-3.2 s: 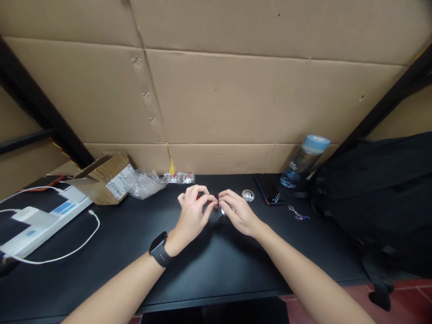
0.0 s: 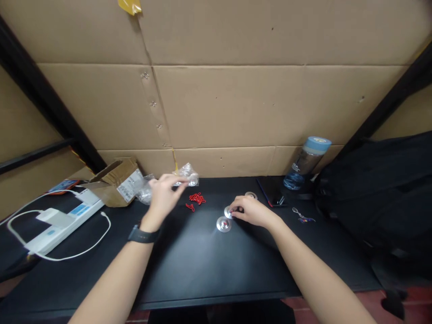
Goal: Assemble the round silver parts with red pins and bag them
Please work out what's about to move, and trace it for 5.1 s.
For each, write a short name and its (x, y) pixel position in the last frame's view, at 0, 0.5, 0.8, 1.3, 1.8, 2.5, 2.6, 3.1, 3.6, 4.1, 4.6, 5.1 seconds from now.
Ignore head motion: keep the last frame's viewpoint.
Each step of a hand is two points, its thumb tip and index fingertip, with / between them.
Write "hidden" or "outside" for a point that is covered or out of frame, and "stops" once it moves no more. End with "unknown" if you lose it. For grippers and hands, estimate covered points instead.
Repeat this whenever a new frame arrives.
round silver disc with red pin: (229, 212) (235, 211) (235, 211) (233, 211) (233, 215) (225, 198) (226, 199) (238, 192) (247, 208) (244, 210) (231, 208) (233, 202)
round silver disc: (223, 224) (225, 226) (225, 226) (229, 227) (224, 211) (221, 199) (222, 200) (232, 193) (242, 209) (242, 213) (230, 211) (230, 203)
small clear plastic bag: hidden (230, 190) (230, 190) (230, 190) (230, 190) (230, 190) (230, 190) (227, 192) (230, 198) (226, 202) (223, 201) (227, 204)
right hand: (233, 213)/(229, 212) (237, 209)/(233, 211) (237, 209)/(233, 211) (238, 208)/(236, 211) (235, 211)/(234, 213) (226, 198)/(225, 202) (226, 199)/(226, 200) (234, 195)/(231, 185) (243, 215)/(240, 209) (242, 218)/(241, 212) (235, 212)/(233, 204) (231, 205)/(231, 198)

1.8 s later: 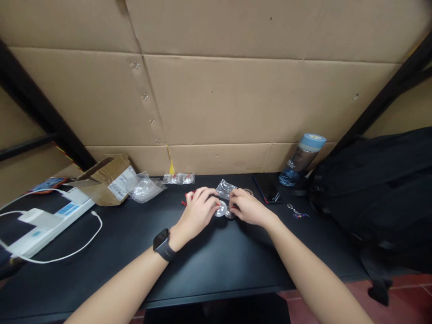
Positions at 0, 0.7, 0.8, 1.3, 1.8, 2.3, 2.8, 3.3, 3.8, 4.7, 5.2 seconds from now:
round silver disc with red pin: (229, 213) (220, 197) (221, 197) (231, 190) (241, 205) (240, 208) (228, 206) (228, 199) hidden hidden hidden
round silver disc: (221, 209) (217, 197) (218, 197) (229, 190) (239, 206) (238, 210) (227, 208) (227, 200) hidden hidden hidden
small clear plastic bag: (225, 189) (225, 189) (225, 189) (224, 189) (227, 195) (223, 200) (219, 199) (223, 201) (224, 198) (222, 200) (204, 178)
left hand: (217, 206)/(219, 206) (212, 197)/(212, 197) (212, 198)/(213, 197) (215, 201)/(220, 192) (224, 219)/(227, 209) (226, 227)/(235, 216) (225, 228)/(235, 218) (215, 214)/(226, 209) (218, 201)/(218, 203) (220, 203)/(221, 201) (200, 177)/(197, 173)
right hand: (232, 208)/(230, 210) (222, 196)/(222, 199) (223, 197)/(223, 197) (230, 193)/(227, 182) (239, 212)/(237, 206) (239, 214)/(237, 209) (232, 209)/(230, 201) (228, 202)/(227, 196) (233, 201)/(233, 202) (228, 197)/(224, 197) (244, 194)/(242, 187)

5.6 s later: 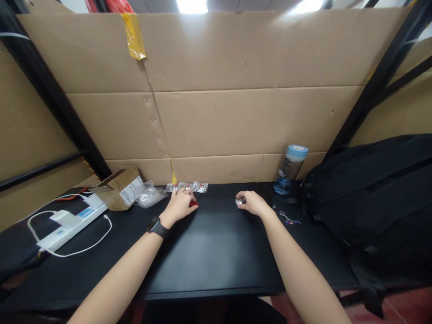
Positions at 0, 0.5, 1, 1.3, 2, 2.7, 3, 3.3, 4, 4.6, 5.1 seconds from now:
round silver disc: (240, 201) (226, 197) (207, 203) (205, 205) (204, 205) (208, 204) (208, 206) (213, 208) (211, 210) (217, 206) (217, 206)
small red pin: hidden (202, 202) (207, 207) (206, 208) hidden hidden hidden (217, 206) (216, 207) (219, 202) (219, 202)
left hand: (197, 205)/(195, 204) (202, 202)/(204, 203) (210, 208)/(209, 210) (207, 206)/(208, 208) (205, 205)/(207, 206) (207, 205)/(208, 207) (207, 205)/(210, 200) (212, 215)/(215, 207) (213, 213)/(215, 205) (207, 211)/(207, 214) (207, 208)/(210, 210)
right hand: (240, 207)/(236, 199) (227, 205)/(224, 194) (208, 214)/(208, 197) (206, 216)/(207, 199) (206, 216)/(208, 199) (211, 205)/(210, 208) (214, 209)/(213, 210) (220, 204)/(219, 206) (221, 204)/(220, 205) (240, 206)/(235, 197) (240, 205)/(235, 198)

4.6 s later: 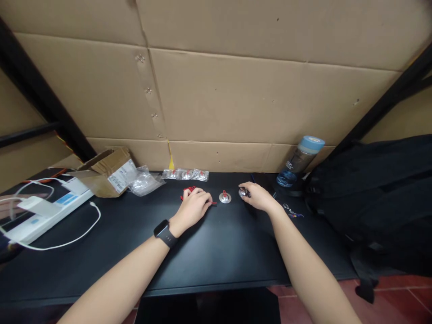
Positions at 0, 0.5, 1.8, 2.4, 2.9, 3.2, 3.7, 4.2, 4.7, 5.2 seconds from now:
round silver disc: (243, 193) (243, 191) (213, 195) (214, 194) (214, 195) (213, 196) (214, 197) (212, 201) (216, 215) (212, 204)
small red pin: (214, 204) (213, 199) hidden (212, 195) hidden hidden hidden (216, 200) (217, 211) (209, 202)
left hand: (210, 202)/(210, 204) (212, 199)/(214, 200) (210, 195)/(213, 196) (212, 197)/(214, 199) (211, 196)/(213, 198) (210, 196)/(211, 197) (211, 196)/(214, 194) (212, 208)/(216, 197) (217, 212)/(218, 213) (209, 200)/(209, 203)
right hand: (244, 197)/(238, 187) (244, 196)/(240, 188) (212, 206)/(215, 193) (212, 205)/(217, 194) (212, 205)/(218, 195) (218, 196)/(214, 196) (219, 200)/(217, 202) (223, 200)/(222, 202) (225, 198)/(218, 192) (227, 199)/(220, 196)

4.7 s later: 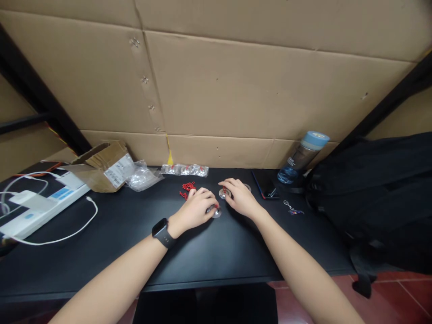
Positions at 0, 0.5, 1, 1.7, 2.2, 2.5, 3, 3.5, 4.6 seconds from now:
round silver disc: (223, 193) (223, 195) (221, 197) (217, 191) (218, 190) (220, 188) (220, 190) (220, 190) (233, 193)
round silver disc: (216, 212) (212, 200) (211, 193) (214, 191) (216, 191) (218, 188) (218, 190) (218, 190) (230, 195)
small red pin: (217, 207) (209, 199) (208, 192) (211, 192) (212, 189) (214, 188) (214, 189) (214, 189) (235, 190)
small clear plastic bag: hidden hidden hidden hidden hidden hidden (154, 179) (150, 176) (215, 193)
left hand: (217, 208)/(218, 209) (209, 196)/(209, 199) (207, 191)/(209, 194) (212, 192)/(213, 193) (206, 188)/(205, 188) (158, 176)/(158, 171) (154, 185)/(152, 181) (148, 178)/(148, 181) (215, 217)/(223, 208)
right hand: (226, 195)/(218, 188) (227, 195)/(220, 192) (225, 194)/(222, 196) (218, 191)/(218, 188) (220, 189)/(218, 183) (221, 190)/(221, 183) (220, 192)/(221, 185) (221, 193)/(222, 184) (233, 201)/(231, 194)

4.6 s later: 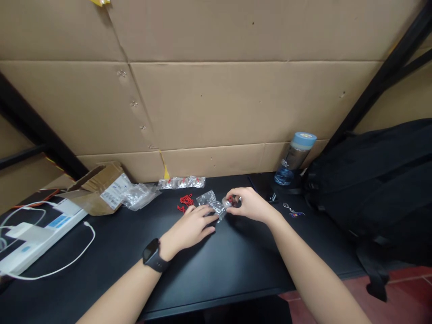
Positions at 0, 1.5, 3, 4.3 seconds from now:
round silver disc: (229, 202) (226, 214) (218, 213) (213, 201)
round silver disc: (227, 204) (224, 216) (218, 215) (211, 201)
small red pin: (231, 199) (225, 210) hidden (214, 201)
left hand: (214, 229)/(221, 218) (218, 234)/(228, 224) (214, 231)/(224, 224) (205, 205)/(205, 208)
right hand: (229, 210)/(227, 203) (234, 224)/(224, 213) (218, 209)/(221, 202) (223, 204)/(224, 206)

